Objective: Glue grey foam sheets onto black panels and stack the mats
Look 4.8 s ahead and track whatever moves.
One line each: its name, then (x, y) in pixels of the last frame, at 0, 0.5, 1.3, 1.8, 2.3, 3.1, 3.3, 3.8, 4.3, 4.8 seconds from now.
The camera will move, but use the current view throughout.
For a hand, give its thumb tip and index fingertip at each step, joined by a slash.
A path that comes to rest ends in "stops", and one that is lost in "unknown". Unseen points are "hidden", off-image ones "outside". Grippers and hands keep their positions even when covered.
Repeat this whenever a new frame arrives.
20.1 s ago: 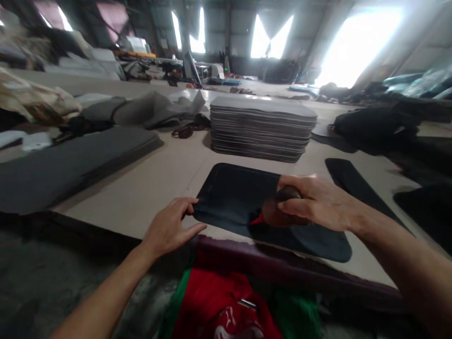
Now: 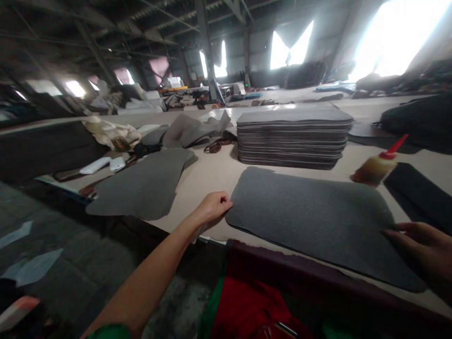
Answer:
grey foam sheet: (307, 217) (308, 214) (304, 214) (291, 214) stops
left hand: (232, 204)/(228, 207) (232, 205)/(227, 207) (232, 209)/(226, 207) (257, 237)/(255, 239) (279, 217)/(278, 211) (295, 232)/(290, 203) (294, 231)/(289, 203) (293, 230)/(291, 205) (296, 198)/(288, 183) (278, 185)/(268, 177)
right hand: (383, 231)/(395, 232) (388, 231)/(391, 230) (387, 230)/(392, 229) (344, 252)/(340, 251) (330, 215)/(326, 213) (377, 234)/(405, 221) (424, 214)/(427, 206) (322, 219)/(335, 204) (326, 203)/(325, 197) (266, 172)/(265, 171)

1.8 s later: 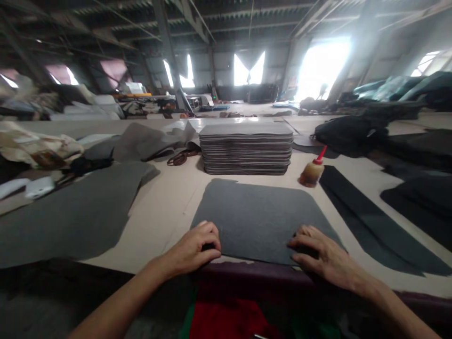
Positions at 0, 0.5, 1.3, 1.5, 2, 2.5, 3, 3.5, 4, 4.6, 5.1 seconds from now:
left hand: (222, 253)/(220, 254) (240, 228)/(239, 221) (257, 239)/(252, 210) (257, 238)/(252, 210) (255, 238)/(253, 213) (257, 205)/(250, 191) (242, 194)/(233, 187) (243, 194)/(232, 185) (243, 194)/(233, 186) (238, 194)/(231, 186) (236, 194)/(231, 187)
right hand: (294, 250)/(293, 249) (281, 218)/(279, 217) (318, 227)/(335, 213) (342, 207)/(344, 199) (280, 221)/(289, 206) (281, 206)/(281, 201) (232, 182)/(231, 181) (231, 182)/(228, 182) (229, 180)/(227, 183) (218, 184)/(220, 182) (217, 182)/(219, 182)

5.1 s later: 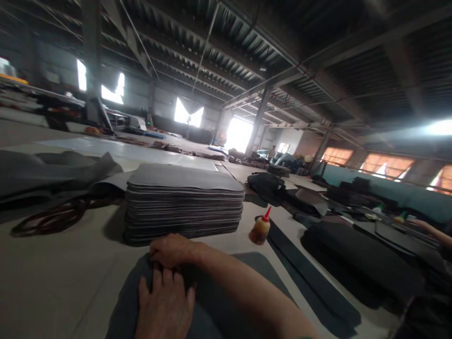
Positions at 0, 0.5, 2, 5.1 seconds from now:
left hand: (186, 285)/(176, 269) (186, 285)/(176, 274) (198, 284)/(181, 266) unknown
right hand: (149, 263)/(153, 260) (156, 259)/(157, 255) (166, 244)/(162, 244) unknown

